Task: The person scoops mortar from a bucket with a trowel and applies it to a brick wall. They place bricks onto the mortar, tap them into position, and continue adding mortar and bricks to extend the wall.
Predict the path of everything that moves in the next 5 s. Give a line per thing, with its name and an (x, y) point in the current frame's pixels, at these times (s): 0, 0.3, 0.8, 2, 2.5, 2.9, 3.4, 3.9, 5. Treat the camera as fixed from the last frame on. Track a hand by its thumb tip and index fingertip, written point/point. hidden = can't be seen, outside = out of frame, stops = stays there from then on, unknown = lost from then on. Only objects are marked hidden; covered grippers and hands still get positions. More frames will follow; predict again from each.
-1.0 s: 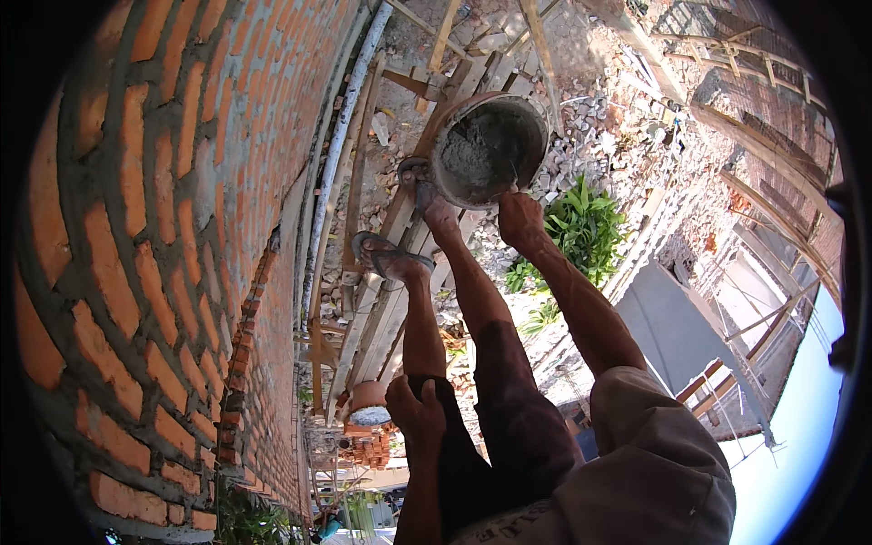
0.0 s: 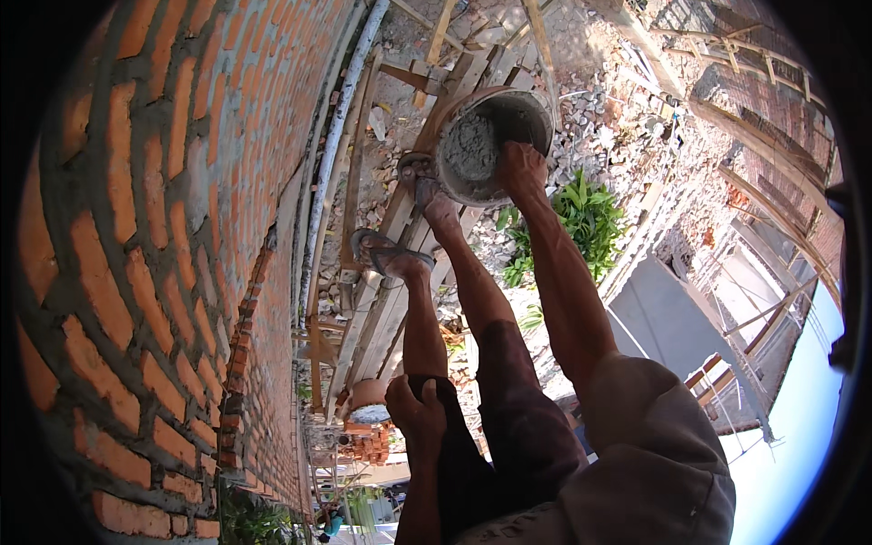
metal trowel with wooden handle: (507, 139) (506, 133) (487, 136) (511, 146) (537, 51) (572, 100) (571, 180) (514, 128) (518, 124)
right hand: (503, 184)/(503, 182) (505, 160)/(509, 155) (507, 170)/(515, 163) (517, 190)/(520, 182) (540, 103)/(550, 90) (553, 159)/(551, 161) (552, 217)/(557, 220) (527, 175)/(519, 146) (535, 170)/(539, 158)

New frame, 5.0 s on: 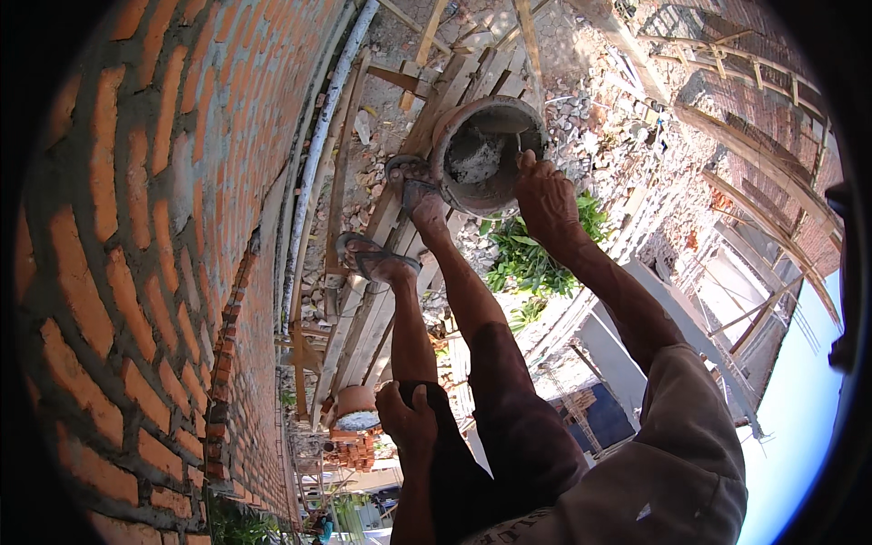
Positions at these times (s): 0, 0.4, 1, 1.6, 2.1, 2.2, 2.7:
metal trowel with wooden handle: (510, 132) (501, 143) (477, 174) (514, 164) (481, 180) (500, 174) (473, 181)
right hand: (526, 178)/(530, 167) (509, 199)/(516, 183) (494, 210)/(501, 196) (514, 193)/(519, 194) (503, 220)/(507, 224) (518, 222)/(521, 225) (499, 217)/(501, 243)

